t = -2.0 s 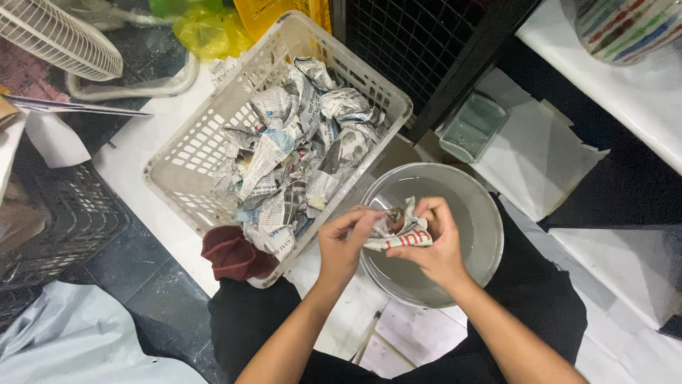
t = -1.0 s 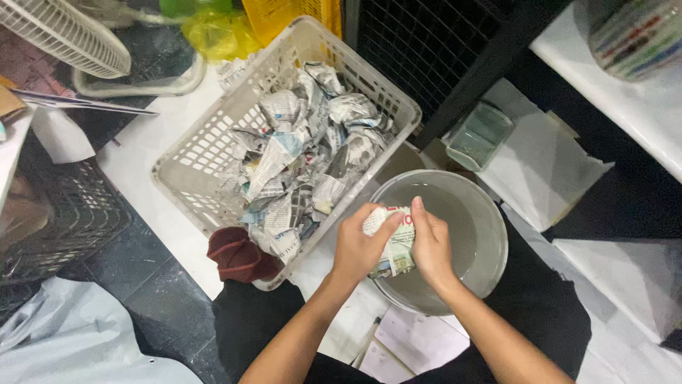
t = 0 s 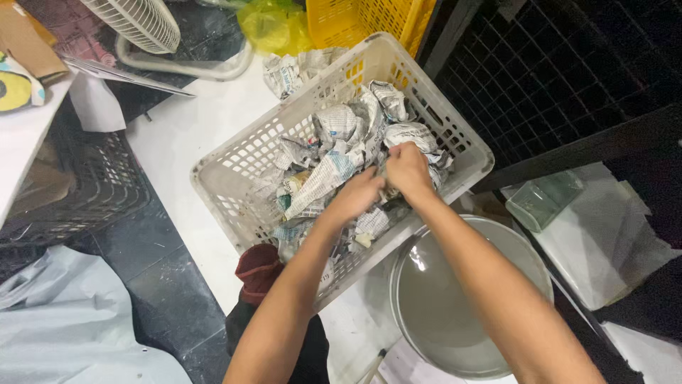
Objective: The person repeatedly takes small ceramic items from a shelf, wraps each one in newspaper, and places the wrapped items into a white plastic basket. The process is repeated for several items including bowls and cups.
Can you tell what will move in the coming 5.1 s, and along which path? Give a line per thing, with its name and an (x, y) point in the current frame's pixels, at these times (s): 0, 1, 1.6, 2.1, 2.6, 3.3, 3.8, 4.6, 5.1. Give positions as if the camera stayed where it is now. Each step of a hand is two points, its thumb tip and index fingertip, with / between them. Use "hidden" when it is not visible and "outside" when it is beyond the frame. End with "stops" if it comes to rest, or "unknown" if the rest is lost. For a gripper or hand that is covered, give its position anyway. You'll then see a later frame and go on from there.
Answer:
small item wrapped in red-lettered newspaper: (385, 189) (364, 196) hidden hidden (365, 200) hidden hidden hidden hidden
newspaper sheet with blue headline: (355, 231) (355, 231) (355, 231) (355, 231) (327, 262) outside outside outside outside
long crumpled newspaper piece with light blue patch: (324, 179) (324, 179) (312, 185) (332, 177) (383, 156) (384, 172) (378, 185) stops
left hand: (381, 184)/(379, 179) (347, 188)/(339, 198) (277, 200)/(267, 203) (284, 214)/(283, 214) (289, 226)/(277, 219) (302, 216)/(312, 201) (305, 219)/(345, 198) (472, 294)/(471, 283) (422, 247)/(431, 255)
right hand: (392, 151)/(393, 151) (373, 177)/(380, 173) (334, 211)/(306, 182) (334, 212)/(334, 199) (384, 189)/(392, 179) (376, 223)/(368, 202) (383, 236)/(377, 205) (526, 288)/(528, 272) (581, 307)/(623, 281)

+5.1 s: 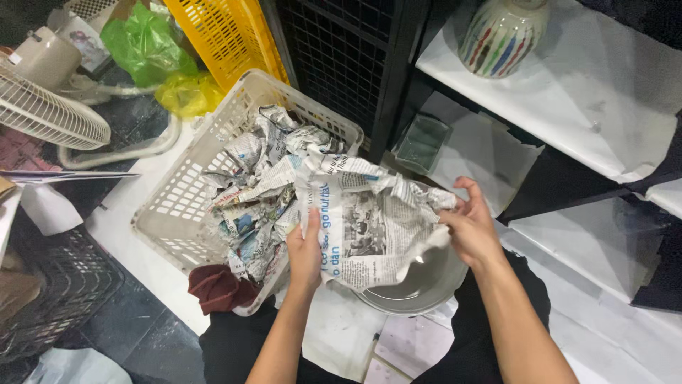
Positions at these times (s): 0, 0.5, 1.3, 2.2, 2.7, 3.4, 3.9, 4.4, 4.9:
newspaper sheet with blue headline: (368, 224) (358, 225) (536, 315) (584, 348) (560, 333) (543, 320) (598, 344) (589, 333) (584, 333)
left hand: (313, 213)/(328, 219) (307, 214)/(322, 215) (450, 273)/(455, 277) (453, 283)/(444, 287) (445, 284)/(437, 283) (448, 289)/(439, 282) (506, 346)/(459, 266) (504, 383)/(518, 308) outside
right hand: (435, 214)/(452, 183) (440, 227)/(419, 221) (558, 372)/(568, 303) outside/(592, 322) outside/(571, 325) outside/(534, 359) outside/(562, 352) outside/(525, 356) outside

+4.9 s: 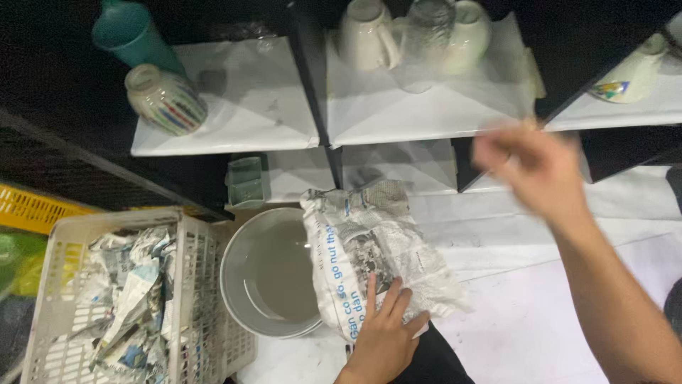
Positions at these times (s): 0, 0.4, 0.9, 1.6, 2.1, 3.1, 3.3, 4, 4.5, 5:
newspaper sheet with blue headline: (373, 259) (381, 267) (366, 268) (367, 276) (375, 274) (387, 269) (393, 260) (376, 263) (372, 265) (377, 268)
pale green ceramic cup: (467, 37) (462, 28) (481, 23) (464, 200) (415, 289) (393, 313) (397, 315) (387, 317) (388, 316) (396, 322)
left hand: (418, 339)/(425, 318) (422, 355)/(431, 343) (419, 356)/(427, 345) (406, 364)/(408, 347) (403, 364)/(408, 350) (370, 349)/(364, 327) (379, 355)/(374, 327) (408, 343)/(397, 334) (419, 341)/(404, 326) (405, 344)/(403, 334)
right hand: (484, 161)/(485, 145) (444, 76)/outside (453, 68)/outside (450, 238)/(490, 167) (415, 329)/(413, 255) (391, 354)/(390, 288) (392, 354)/(388, 280) (407, 345)/(380, 282) (470, 349)/(476, 289) (443, 338)/(441, 329)

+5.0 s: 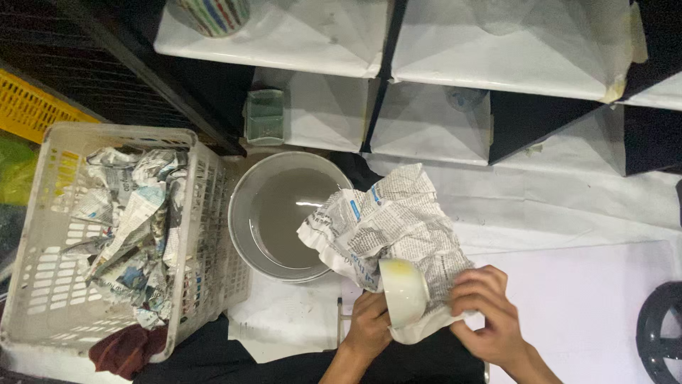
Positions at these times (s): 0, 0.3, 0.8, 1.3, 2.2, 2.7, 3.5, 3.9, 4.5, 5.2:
newspaper sheet with blue headline: (389, 235) (388, 229) (384, 230) (383, 229) (380, 250) (375, 250) (385, 260) (389, 270) (388, 266) (401, 261)
left hand: (407, 314)/(408, 304) (425, 321)/(413, 302) (430, 324)/(416, 298) (416, 318)/(418, 292) (415, 297)/(432, 294) (412, 319)/(386, 286) (405, 321)/(400, 296) (415, 327)/(410, 299) (437, 312)/(416, 281) (430, 307)/(423, 292)
right hand: (450, 313)/(453, 304) (446, 303)/(465, 298) (435, 314)/(435, 276) (436, 282)/(426, 257) (404, 316)/(425, 275) (410, 320)/(426, 275) (407, 322)/(424, 278) (422, 311)/(423, 275) (430, 280)/(426, 266) (390, 218)/(390, 203)

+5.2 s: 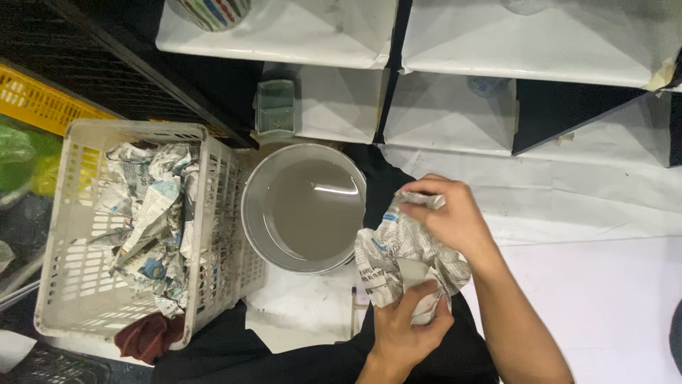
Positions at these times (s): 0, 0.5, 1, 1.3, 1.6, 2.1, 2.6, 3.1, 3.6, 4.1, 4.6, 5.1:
newspaper sheet with blue headline: (410, 254) (405, 249) (405, 260) (405, 259) (404, 262) (397, 258) (392, 263) (398, 263) (404, 264) (401, 266) (393, 276) (406, 281)
left hand: (439, 302)/(432, 286) (438, 298)/(426, 282) (444, 302)/(393, 285) (447, 303)/(400, 285) (451, 313)/(401, 273) (430, 307)/(430, 293) (421, 303)/(423, 289) (385, 270)/(378, 251) (391, 270)/(383, 251) (398, 266)/(382, 232) (394, 283)/(386, 238) (418, 298)/(424, 264)
right hand: (399, 210)/(399, 194) (463, 200)/(446, 184) (452, 283)/(436, 244) (452, 274)/(443, 240) (455, 269)/(438, 245) (439, 298)/(429, 251) (401, 325)/(412, 267) (408, 323)/(424, 262) (408, 322)/(421, 259) (405, 327)/(409, 260) (403, 315)/(414, 246) (395, 314)/(407, 222)

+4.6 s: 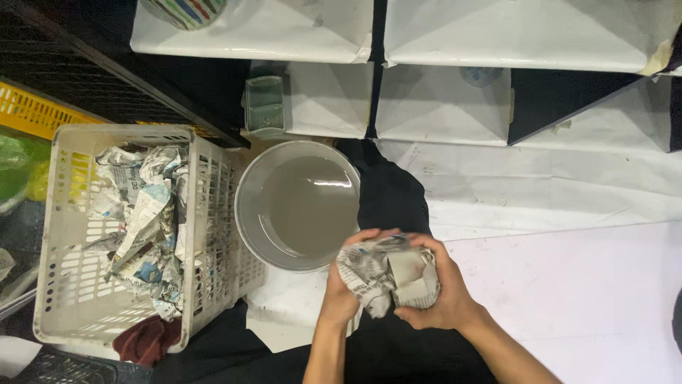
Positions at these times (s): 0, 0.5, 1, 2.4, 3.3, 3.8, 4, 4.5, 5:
newspaper sheet with blue headline: (388, 274) (401, 279) (407, 276) (202, 222) (205, 220) (225, 227) (227, 230) (205, 217) (211, 220)
pale green ceramic cup: (411, 276) (401, 281) (407, 278) (202, 222) (205, 220) (225, 227) (227, 230) (205, 217) (211, 220)
left hand: (389, 281)/(380, 236) (413, 295)/(419, 262) (397, 281)/(429, 263) (196, 242)/(176, 205) (176, 220)/(182, 200) (191, 220)/(197, 201) (194, 220)/(198, 202) (177, 230)/(164, 215) (205, 221)/(180, 205)
right hand: (398, 313)/(409, 244) (390, 312)/(401, 220) (397, 309)/(398, 210) (199, 223)/(200, 190) (200, 209)/(197, 193) (226, 206)/(241, 197) (224, 207)/(245, 199) (215, 204)/(232, 211) (218, 204)/(225, 199)

